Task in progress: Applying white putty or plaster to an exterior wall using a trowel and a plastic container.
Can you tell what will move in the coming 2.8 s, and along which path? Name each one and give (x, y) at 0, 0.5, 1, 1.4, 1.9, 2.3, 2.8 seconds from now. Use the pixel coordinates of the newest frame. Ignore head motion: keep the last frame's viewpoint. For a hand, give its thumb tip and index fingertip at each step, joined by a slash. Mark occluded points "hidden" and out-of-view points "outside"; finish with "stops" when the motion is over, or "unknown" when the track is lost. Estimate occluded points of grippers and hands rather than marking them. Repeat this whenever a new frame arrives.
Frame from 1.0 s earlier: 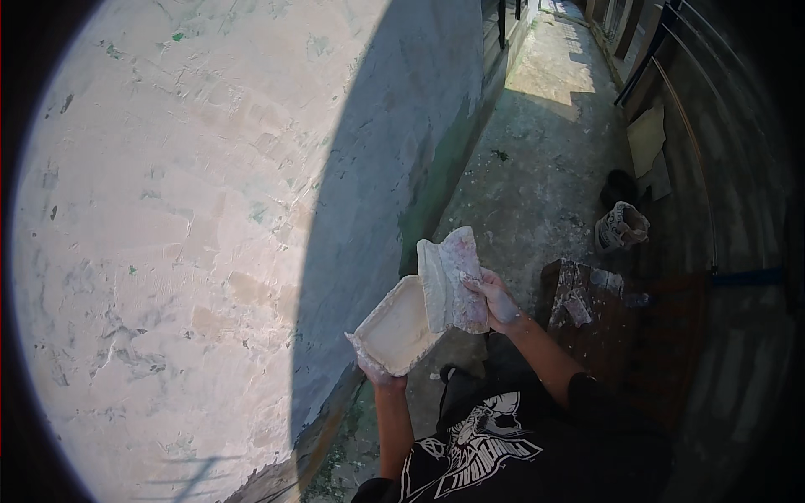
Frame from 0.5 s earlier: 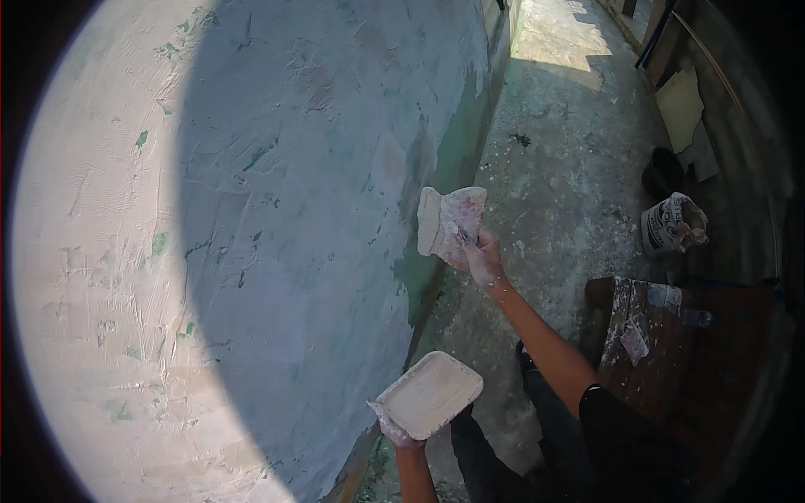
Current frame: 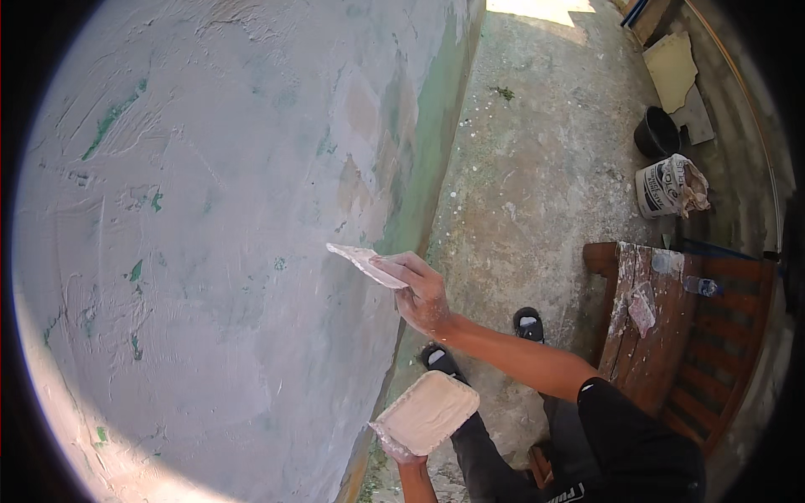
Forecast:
putty-covered plastic scraper: (366, 264) (377, 258) (396, 236) (383, 252) (387, 283) (377, 293) (506, 321)
rectangular plastic putty container: (426, 412) (434, 407) (438, 412) (441, 417) (444, 423) (437, 423) (441, 403)
right hand: (395, 273)/(380, 248) (393, 280)/(377, 252) (406, 259)/(398, 230) (399, 273)/(388, 243) (405, 284)/(395, 264) (395, 309)/(383, 288) (520, 352)/(520, 316)

